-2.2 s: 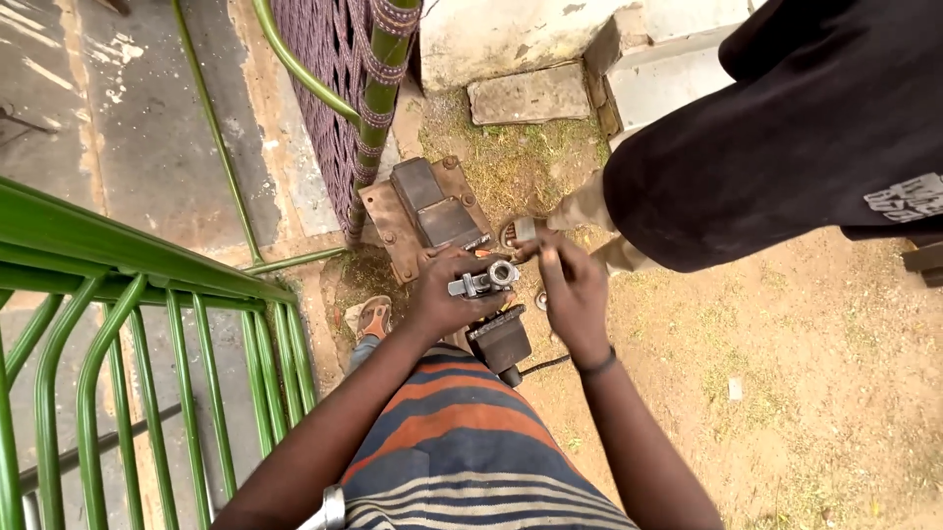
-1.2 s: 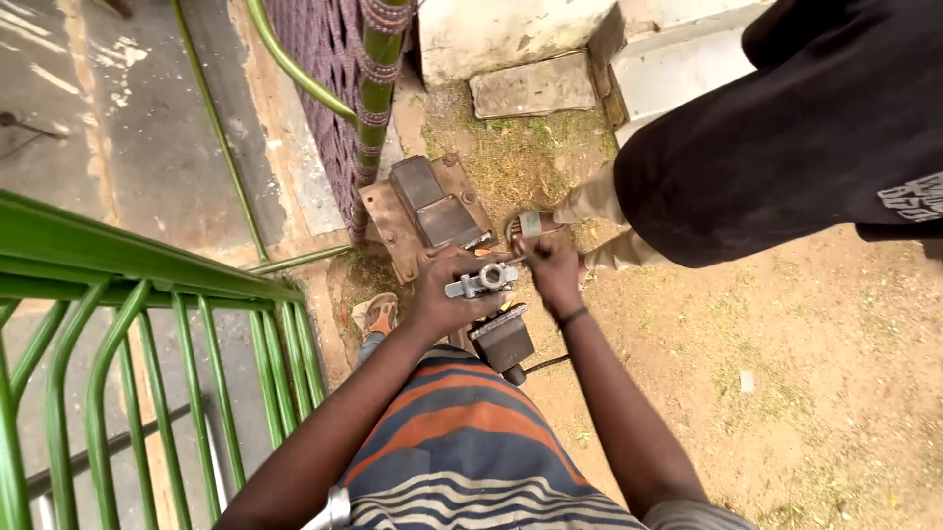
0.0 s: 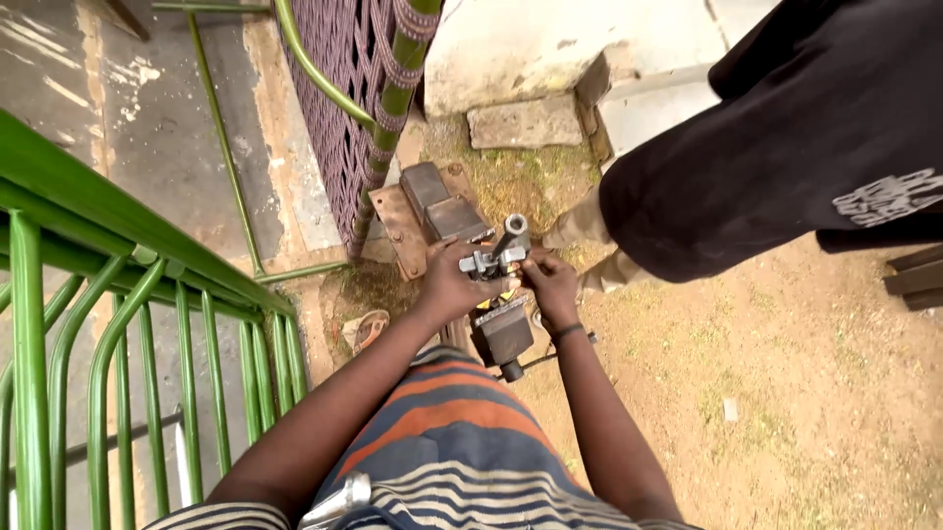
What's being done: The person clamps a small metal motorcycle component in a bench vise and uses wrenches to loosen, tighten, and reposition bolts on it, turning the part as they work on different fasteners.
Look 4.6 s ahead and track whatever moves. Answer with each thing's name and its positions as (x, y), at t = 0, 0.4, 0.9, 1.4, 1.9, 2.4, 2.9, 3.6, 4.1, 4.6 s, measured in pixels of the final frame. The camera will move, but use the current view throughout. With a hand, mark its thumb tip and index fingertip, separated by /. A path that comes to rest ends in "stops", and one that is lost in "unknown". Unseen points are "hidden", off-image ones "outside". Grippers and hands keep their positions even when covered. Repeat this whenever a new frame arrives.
small thin metal wrench: hidden hidden (527, 246) (563, 235) (535, 249) (537, 248) hidden hidden hidden hidden
right hand: (527, 258)/(524, 256) (521, 212)/(515, 198) (536, 238)/(535, 235) (580, 230)/(576, 231) (539, 233)/(537, 228) (533, 227)/(532, 221) (527, 217)/(525, 218) (518, 218)/(518, 223) (519, 223)/(521, 220) (532, 261)/(530, 263)

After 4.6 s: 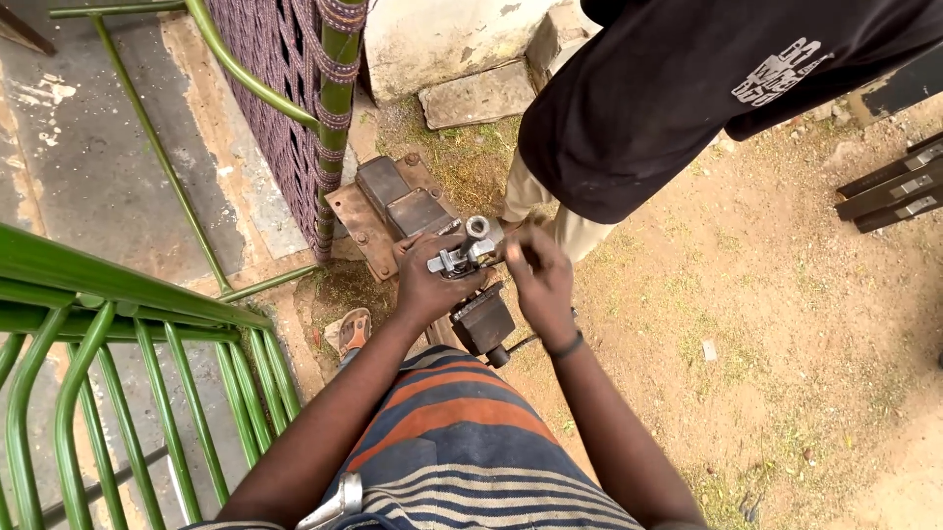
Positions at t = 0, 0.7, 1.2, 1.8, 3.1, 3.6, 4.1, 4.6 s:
silver metal puller with long central bolt: (464, 253) (452, 246) (452, 245) (464, 243) (470, 234) (481, 235) (490, 236) (483, 259)
small thin metal wrench: hidden (498, 266) (499, 260) (500, 252) hidden (519, 224) (523, 237) (526, 247)
left hand: (488, 275)/(466, 241) (484, 268)/(462, 241) (485, 270)/(465, 244) (489, 270)/(466, 236) (488, 264)/(463, 225) (483, 253)/(467, 230) stops
right hand: (507, 249)/(505, 252) (503, 266)/(502, 260) (483, 219)/(481, 201) (521, 263)/(512, 248) (517, 208)/(506, 191) (478, 259)/(479, 231) (485, 261)/(486, 236) (496, 271)/(486, 242)

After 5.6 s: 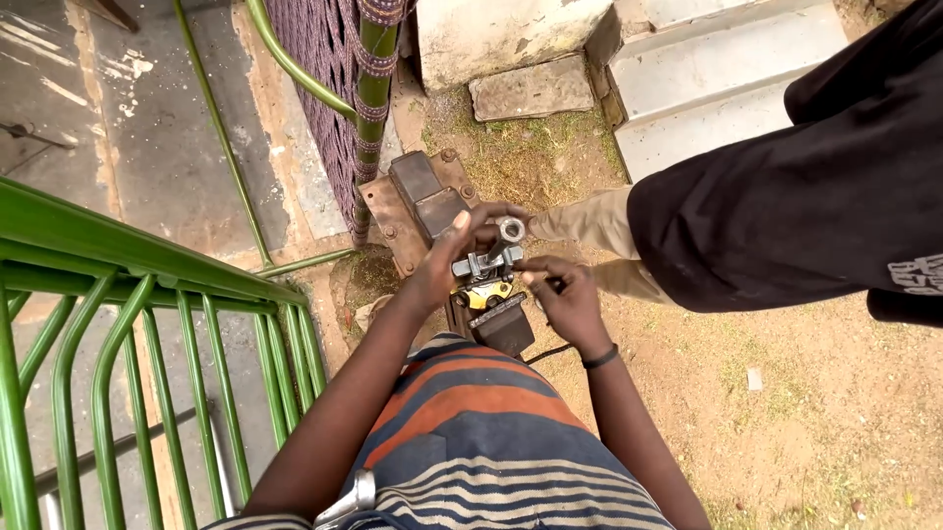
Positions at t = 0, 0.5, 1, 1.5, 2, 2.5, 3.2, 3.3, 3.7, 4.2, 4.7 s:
silver metal puller with long central bolt: (491, 258) (488, 257) (485, 253) (490, 256) (494, 258) (492, 256) (483, 251) (484, 249) (485, 249) (485, 249) (471, 249)
left hand: (463, 213)/(521, 225) (468, 229)/(504, 243) (465, 226)/(497, 242) (464, 227)/(500, 242) (467, 224)/(500, 249) (461, 237)/(486, 245) (478, 269)/(465, 246) stops
right hand: (525, 272)/(523, 262) (510, 287)/(512, 269) (506, 274)/(512, 276) (507, 272)/(509, 268) (510, 271)/(509, 268) (506, 268)/(512, 270) (507, 264)/(509, 267) (507, 265)/(509, 266) (508, 260)/(511, 272) (537, 241)/(536, 249) (482, 208)/(496, 192)

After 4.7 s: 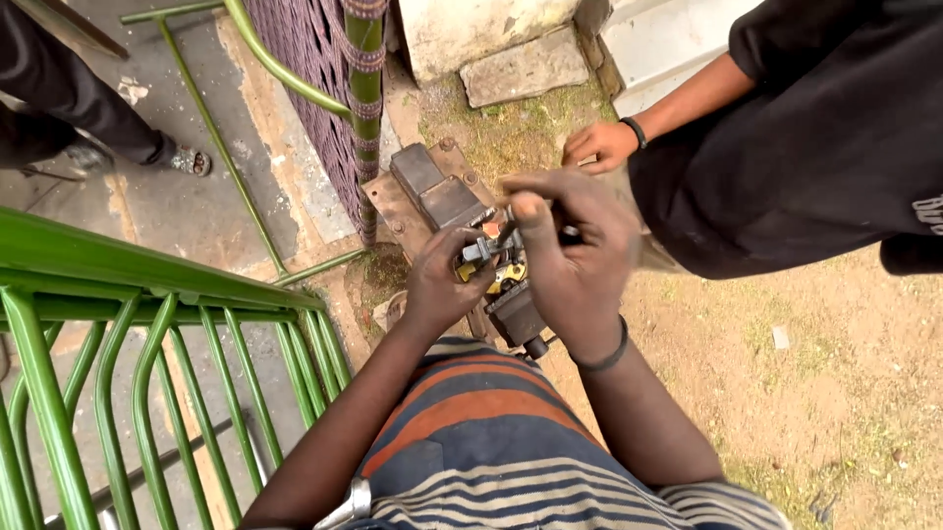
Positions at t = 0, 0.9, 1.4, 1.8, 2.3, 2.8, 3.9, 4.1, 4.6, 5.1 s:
small thin metal wrench: hidden (576, 229) (580, 222) (568, 231) (550, 256) (531, 270) hidden hidden hidden hidden
right hand: (500, 203)/(511, 186) (505, 223)/(520, 188) (517, 226)/(519, 190) (534, 194)/(501, 203) (542, 249)/(537, 247) (521, 274)/(525, 260) (524, 249)/(525, 261) (522, 249)/(517, 241) stops

